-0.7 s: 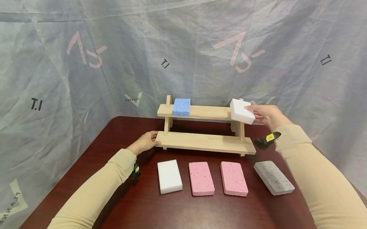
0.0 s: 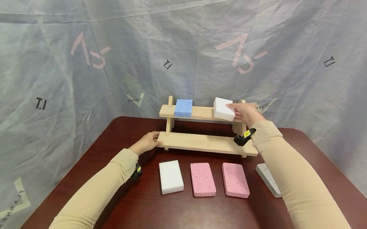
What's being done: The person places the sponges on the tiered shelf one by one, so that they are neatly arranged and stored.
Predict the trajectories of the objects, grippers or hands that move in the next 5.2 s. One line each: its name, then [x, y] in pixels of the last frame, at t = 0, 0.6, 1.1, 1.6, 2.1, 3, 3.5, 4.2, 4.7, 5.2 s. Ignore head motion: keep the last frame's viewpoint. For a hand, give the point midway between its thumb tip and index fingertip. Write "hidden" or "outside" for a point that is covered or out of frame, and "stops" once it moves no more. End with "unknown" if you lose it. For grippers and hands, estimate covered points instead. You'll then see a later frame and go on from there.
white sponge: [224, 109] [216, 108] [212, 108] [210, 108] stops
right hand: [237, 106] [228, 105] [225, 104] [223, 104] [223, 104] [223, 104] [224, 104] [223, 104] [225, 101] [230, 100]

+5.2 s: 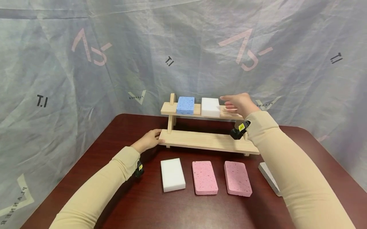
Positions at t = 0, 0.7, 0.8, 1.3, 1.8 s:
right hand: [233, 98] [242, 97] [245, 97] [254, 104] [262, 112]

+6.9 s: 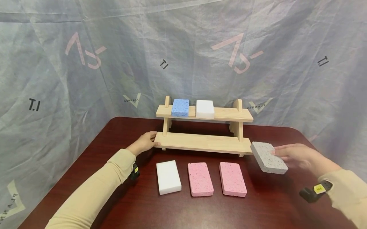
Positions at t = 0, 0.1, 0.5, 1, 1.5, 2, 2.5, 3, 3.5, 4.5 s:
gray speckled sponge: hidden hidden [265, 144] [260, 135] [255, 127] [248, 115] [239, 110] [236, 111] [232, 111] [230, 111]

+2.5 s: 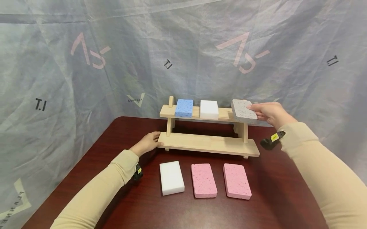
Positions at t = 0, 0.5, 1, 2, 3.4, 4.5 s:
gray speckled sponge: [244, 111] [240, 111] [237, 112] stops
right hand: [254, 106] [253, 106] [250, 106] [246, 108] [251, 105] [256, 105]

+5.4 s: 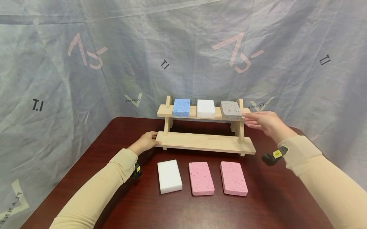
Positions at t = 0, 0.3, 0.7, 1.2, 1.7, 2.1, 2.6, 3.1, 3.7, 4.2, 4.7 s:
pink sponge: [234, 178] [234, 178] [234, 178] [234, 178] [234, 178] [234, 178] [234, 178] [234, 178] [234, 178] [234, 177] [233, 171]
right hand: [250, 114] [247, 122] [245, 133] [244, 144] [245, 153] [245, 159] [243, 167] [243, 169] [242, 168] [244, 167] [243, 161]

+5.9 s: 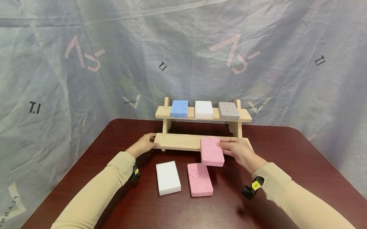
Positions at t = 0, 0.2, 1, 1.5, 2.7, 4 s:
pink sponge: [212, 151] [209, 149] [196, 142] [189, 138] [177, 138] [177, 139]
right hand: [224, 141] [222, 139] [210, 134] [203, 132] [192, 131] [191, 132]

